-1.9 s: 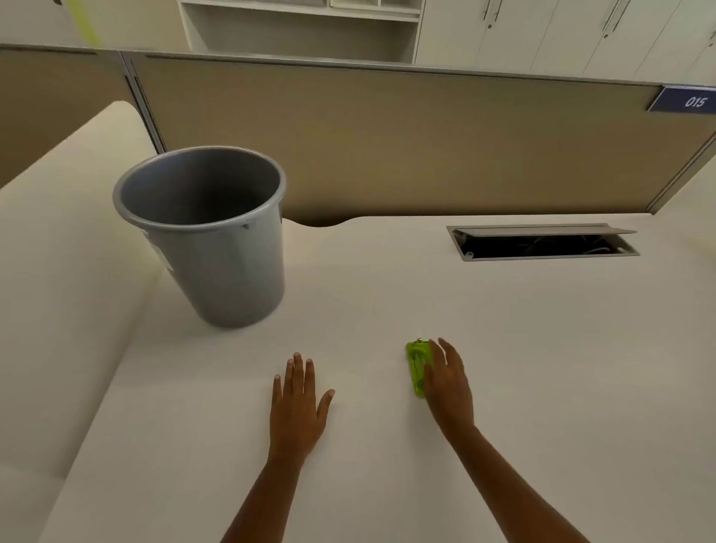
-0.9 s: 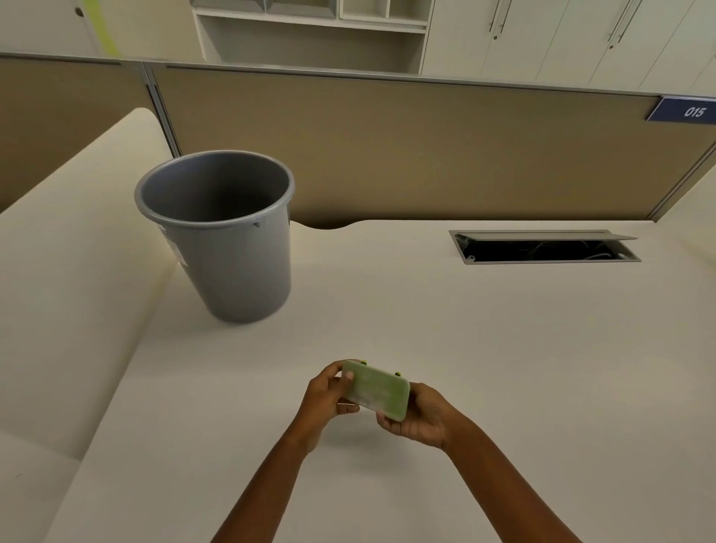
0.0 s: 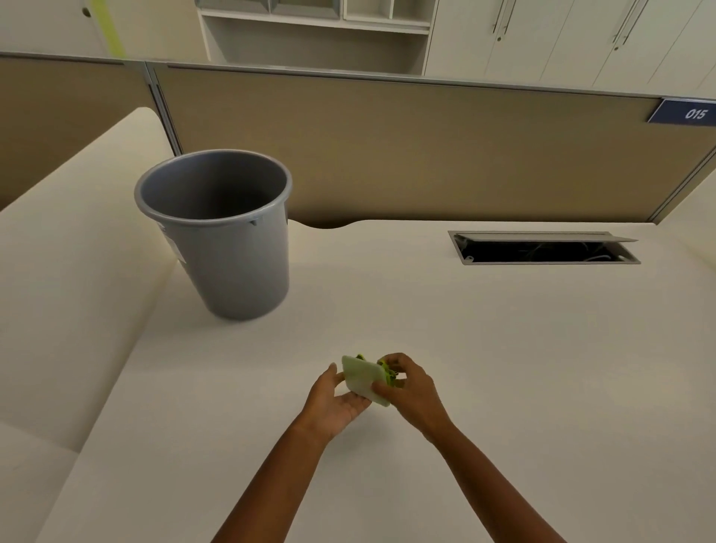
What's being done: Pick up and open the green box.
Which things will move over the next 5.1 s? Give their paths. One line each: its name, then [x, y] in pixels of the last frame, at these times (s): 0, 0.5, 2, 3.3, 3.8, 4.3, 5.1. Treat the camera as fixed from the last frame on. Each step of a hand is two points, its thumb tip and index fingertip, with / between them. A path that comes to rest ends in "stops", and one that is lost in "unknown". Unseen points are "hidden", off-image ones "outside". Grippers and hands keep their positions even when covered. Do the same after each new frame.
green hole punch (green box): [374, 377] [349, 388] [357, 404] [338, 361] [344, 357] [347, 362] [360, 376]
left hand: [341, 365]/[362, 372] [330, 364]/[362, 366] [341, 363]/[375, 385] [303, 350]/[337, 335] [308, 347]/[330, 329] [310, 347]/[334, 327] [327, 347]/[363, 340]
right hand: [372, 382]/[377, 363] [352, 387]/[359, 359] [373, 361]/[361, 382] [369, 369]/[354, 374] [352, 396]/[356, 372] [353, 406]/[364, 368] [367, 356]/[362, 350]

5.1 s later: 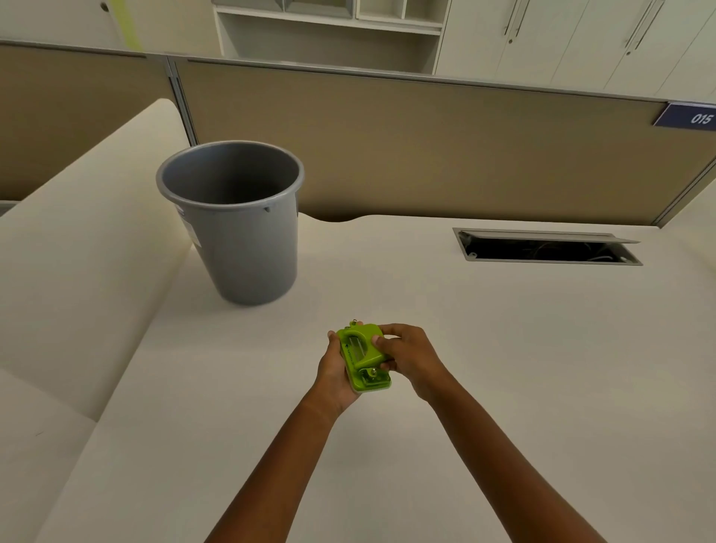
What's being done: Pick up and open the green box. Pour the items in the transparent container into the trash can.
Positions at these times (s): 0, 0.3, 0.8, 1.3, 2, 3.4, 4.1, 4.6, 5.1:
green hole punch (green box): [364, 357] [362, 353] [359, 346] [381, 330] [376, 331] [402, 336] [414, 369] [411, 364] [405, 360]
transparent plastic tray: hidden hidden [356, 384] [361, 351] [365, 351] [348, 349] [342, 353] [344, 351] [348, 339]
left hand: [333, 330]/[367, 324] [334, 329]/[367, 321] [330, 329]/[368, 326] [336, 324]/[371, 324] [339, 318]/[381, 317] [322, 323]/[355, 322] [315, 327]/[348, 330] [317, 325]/[350, 326] [315, 318]/[348, 315]
right hand: [371, 338]/[366, 333] [371, 334]/[366, 327] [372, 330]/[365, 323] [394, 332]/[382, 327] [394, 322]/[377, 317] [420, 331]/[408, 328] [431, 359]/[429, 353] [426, 354]/[425, 348] [382, 329]/[368, 343]

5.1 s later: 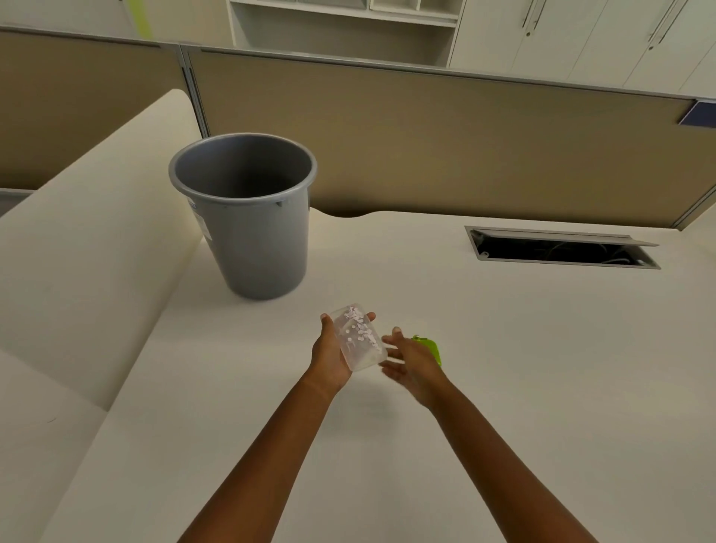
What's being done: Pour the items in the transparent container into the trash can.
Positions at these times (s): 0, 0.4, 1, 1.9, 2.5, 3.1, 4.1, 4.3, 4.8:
transparent plastic tray: [358, 337] [351, 332] [325, 267] [261, 151] [235, 187] [239, 172] [242, 181] [240, 171] [340, 248]
left hand: [325, 316]/[358, 313] [318, 308]/[342, 304] [265, 248]/[239, 233] [243, 189]/[183, 172] [250, 190]/[179, 166] [247, 190]/[179, 166] [248, 191]/[180, 167] [247, 191]/[181, 167] [278, 285]/[262, 270]
right hand: [393, 329]/[379, 342] [366, 330]/[340, 336] [341, 265]/[322, 267] [265, 141]/[259, 148] [219, 171]/[236, 171] [250, 155]/[255, 161] [253, 166]/[250, 169] [266, 153]/[259, 149] [348, 275]/[343, 268]

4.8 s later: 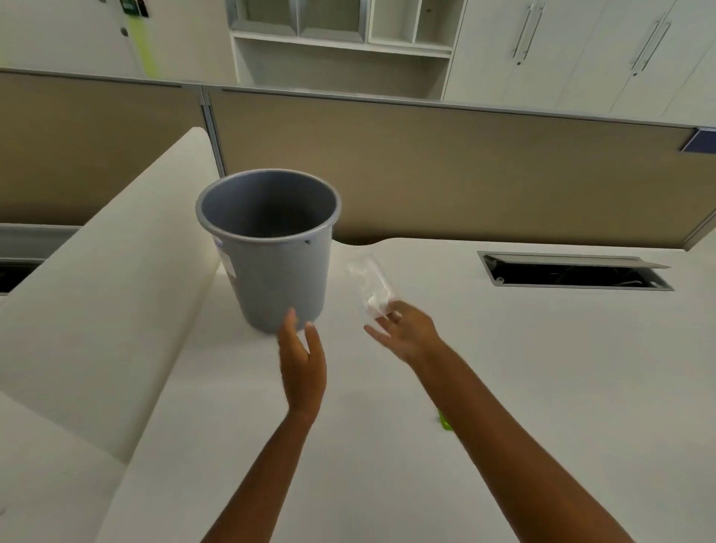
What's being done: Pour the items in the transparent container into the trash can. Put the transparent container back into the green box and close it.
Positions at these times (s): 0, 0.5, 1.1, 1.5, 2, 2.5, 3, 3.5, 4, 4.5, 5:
green hole punch (green box): [444, 422] [444, 422] [452, 401] [441, 393] [395, 407] [392, 410] [392, 413] [395, 414] [398, 413] [398, 419] [392, 422]
transparent plastic tray: [371, 286] [374, 391] [370, 401] [371, 403] [372, 419] hidden hidden hidden hidden hidden hidden
left hand: [308, 324]/[290, 308] [347, 372]/[379, 368] [343, 379]/[375, 372] [348, 380]/[380, 376] [362, 384]/[397, 384] [363, 384]/[397, 385] [352, 378]/[392, 375] [355, 375]/[395, 373] [374, 375]/[399, 372] [373, 375]/[397, 378] [361, 378]/[386, 382]
right hand: [380, 312]/[375, 306] [385, 408]/[381, 405] [460, 386]/[466, 382] [451, 390]/[447, 380] [409, 398]/[400, 386] [406, 403]/[398, 390] [406, 406]/[396, 390] [410, 407]/[398, 386] [412, 410]/[399, 386] [415, 413]/[399, 392] [418, 421]/[409, 419]

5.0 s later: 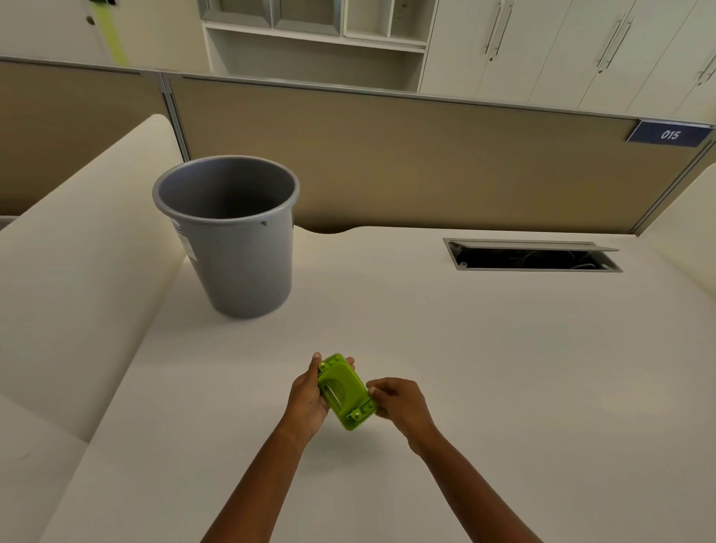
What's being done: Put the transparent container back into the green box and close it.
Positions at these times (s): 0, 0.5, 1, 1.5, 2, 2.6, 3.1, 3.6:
green hole punch (green box): [346, 391] [355, 396] [365, 380] [371, 375] [390, 367] [406, 359] stops
left hand: [320, 353]/[344, 357] [331, 357]/[353, 366] [344, 358]/[366, 362] [358, 400]/[371, 394] [348, 386]/[345, 364] [323, 391]/[310, 361] [328, 385]/[309, 356] [332, 385]/[307, 355]
right hand: [372, 390]/[365, 390] [378, 402]/[365, 404] [367, 373]/[374, 382] [372, 370]/[380, 381] [393, 362]/[395, 370] [407, 353]/[409, 363] [402, 354]/[409, 335] [354, 385]/[369, 354]

